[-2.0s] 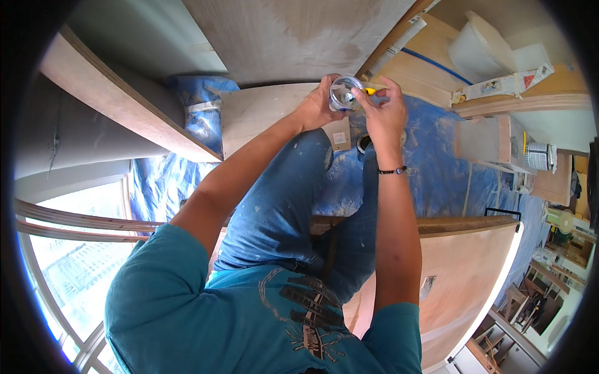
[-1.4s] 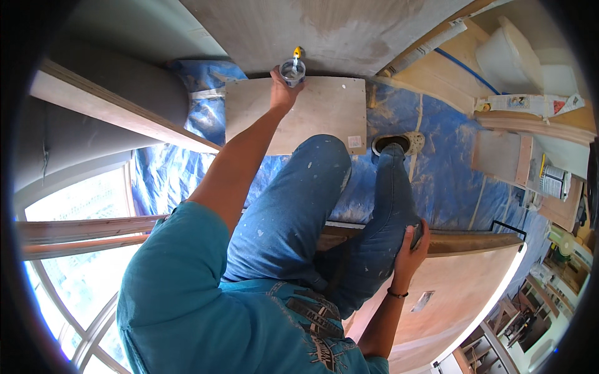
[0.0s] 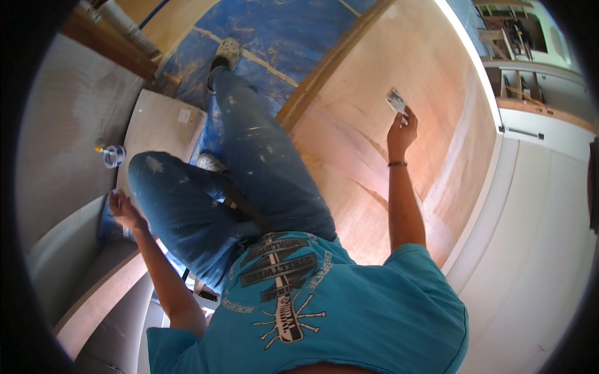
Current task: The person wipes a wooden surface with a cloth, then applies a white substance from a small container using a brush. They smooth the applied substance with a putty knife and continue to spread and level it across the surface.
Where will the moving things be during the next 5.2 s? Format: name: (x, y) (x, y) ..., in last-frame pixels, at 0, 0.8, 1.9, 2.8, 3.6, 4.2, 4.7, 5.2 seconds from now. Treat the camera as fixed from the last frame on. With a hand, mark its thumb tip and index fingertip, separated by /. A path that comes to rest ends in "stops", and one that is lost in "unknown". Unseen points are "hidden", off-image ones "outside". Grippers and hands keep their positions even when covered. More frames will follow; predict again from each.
worn gray sandpaper piece: (397, 103) (397, 126) (384, 198) (409, 202) (399, 167) (379, 175) (316, 114) (321, 113)
left hand: (120, 190)/(113, 192) (161, 142)/(154, 132) (353, 174)/(361, 168) (179, 103)/(183, 86) (113, 150)/(113, 147) (118, 156)/(117, 150) (121, 168)/(122, 169) (124, 160)/(123, 162)
right hand: (398, 111)/(405, 107) (390, 141)/(396, 136) (393, 192)/(378, 167) (396, 198)/(408, 192) (381, 161)/(394, 156) (365, 187)/(370, 170) (291, 123)/(303, 105) (295, 119)/(311, 99)

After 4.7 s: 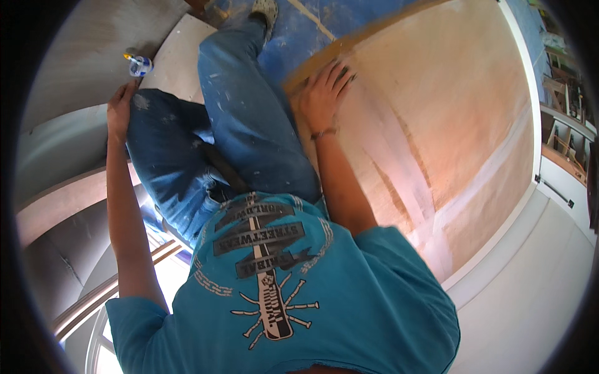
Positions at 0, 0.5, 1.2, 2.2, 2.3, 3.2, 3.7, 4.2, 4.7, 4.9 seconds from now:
worn gray sandpaper piece: (340, 77) (346, 78) (414, 182) (370, 129) (402, 187) (387, 146) (414, 209) (422, 228) (409, 178) (422, 232)
left hand: (132, 81)/(135, 83) (138, 75)/(138, 78) (142, 72)/(144, 73) (165, 41)/(167, 46) (160, 44)/(162, 50) (172, 36)/(172, 40) (167, 46)/(166, 48) (158, 48)/(158, 51) (149, 46)/(151, 49) (164, 49)/(166, 50)
right hand: (312, 80)/(331, 65) (318, 77)/(341, 62) (399, 174)/(415, 169) (353, 140)/(371, 127) (386, 189)/(402, 186) (367, 154)/(384, 146) (404, 207)/(415, 206) (414, 211)/(423, 211) (393, 180)/(407, 175) (414, 217)/(426, 215)

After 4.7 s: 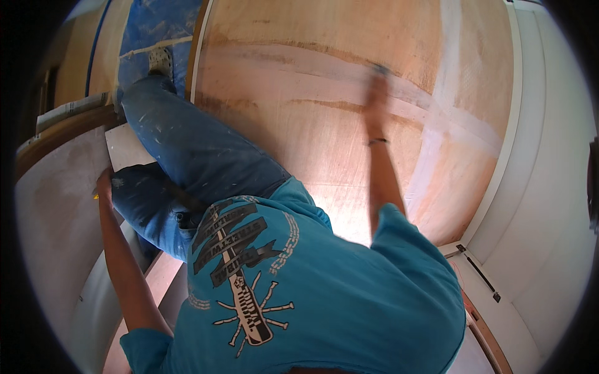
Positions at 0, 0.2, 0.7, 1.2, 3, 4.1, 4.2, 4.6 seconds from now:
worn gray sandpaper piece: (380, 75) (441, 115) (443, 112) (366, 94) (384, 96) (273, 65) (289, 70) (265, 70)
left hand: (108, 166)/(112, 165) (120, 157)/(123, 156) (118, 158)/(123, 160) (112, 159)/(116, 163) (109, 166)/(112, 165) (116, 164)/(116, 159) (120, 161)/(119, 155) (116, 157)/(117, 156)
right hand: (369, 89)/(375, 75) (421, 107)/(431, 96) (418, 105)/(428, 99) (364, 113)/(369, 98) (380, 109)/(382, 96) (287, 86)/(276, 68) (308, 88)/(292, 69) (281, 101)/(258, 77)

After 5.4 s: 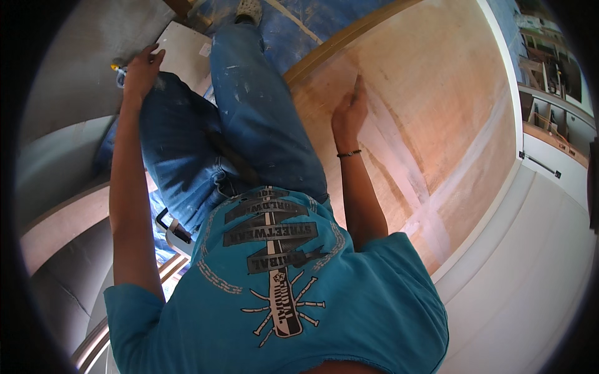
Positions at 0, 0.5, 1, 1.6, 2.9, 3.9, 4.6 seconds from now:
worn gray sandpaper piece: (358, 90) (385, 88) (337, 82) (324, 77) (342, 61) (328, 78) (334, 69)
left hand: (161, 49)/(158, 45) (397, 117)/(383, 73) (328, 96)/(347, 83) (305, 100)/(332, 79) (319, 76)/(346, 66) (308, 90)/(335, 78) (313, 83)/(338, 70)
right hand: (347, 90)/(361, 76) (372, 103)/(393, 89) (433, 125)/(445, 125) stops

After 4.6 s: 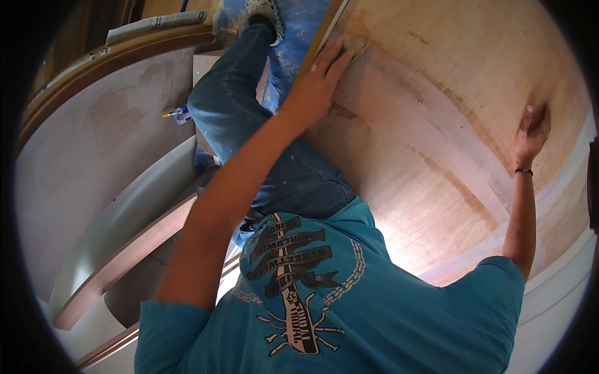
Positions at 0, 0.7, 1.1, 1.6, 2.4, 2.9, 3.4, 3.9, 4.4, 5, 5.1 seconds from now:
worn gray sandpaper piece: (346, 52) (343, 69) (355, 71) (373, 50) (409, 119) (501, 215) (384, 67) (480, 122) (508, 209) (449, 117) (506, 189)
left hand: (327, 80)/(349, 53) (325, 97)/(351, 71) (335, 102)/(362, 77) (367, 81)/(382, 52) (400, 115)/(405, 91) (212, 38)/(212, 20) (194, 81)/(198, 73) (200, 79)/(205, 71) (198, 81)/(203, 74) (192, 83)/(197, 76) (196, 81)/(202, 74)
right hand: (528, 104)/(546, 106) (528, 107)/(546, 108) (527, 106)/(545, 108) (526, 103)/(544, 102) (466, 128)/(434, 66) (497, 207)/(508, 209) (372, 94)/(374, 69) (452, 128)/(465, 112) (493, 208)/(508, 203) (449, 141)/(462, 123) (490, 195)/(504, 189)

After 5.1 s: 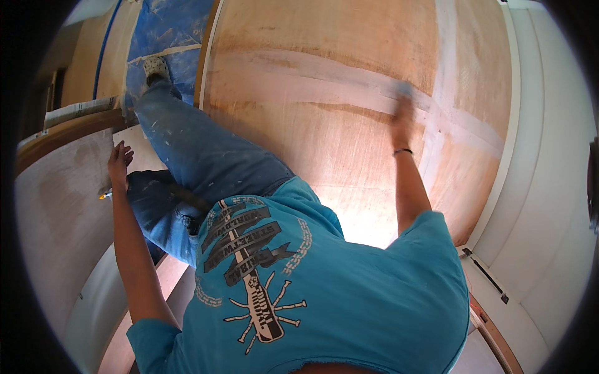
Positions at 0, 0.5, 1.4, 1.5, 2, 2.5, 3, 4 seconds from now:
worn gray sandpaper piece: (403, 93) (240, 53) (327, 55) (338, 66) (311, 55) (270, 50) (256, 64) (273, 70)
left hand: (121, 145)/(124, 141) (122, 142)/(125, 138) (122, 145)/(126, 140) (126, 144)/(129, 139) (130, 145)/(132, 140) (136, 144)/(136, 139) (140, 143)/(140, 138) (141, 144)/(141, 140)
right hand: (395, 109)/(401, 95) (251, 75)/(242, 60) (334, 57)/(344, 51) (337, 73)/(352, 61) (325, 65)/(326, 50) (276, 65)/(259, 49) (251, 86)/(246, 67) (275, 95)/(261, 79)

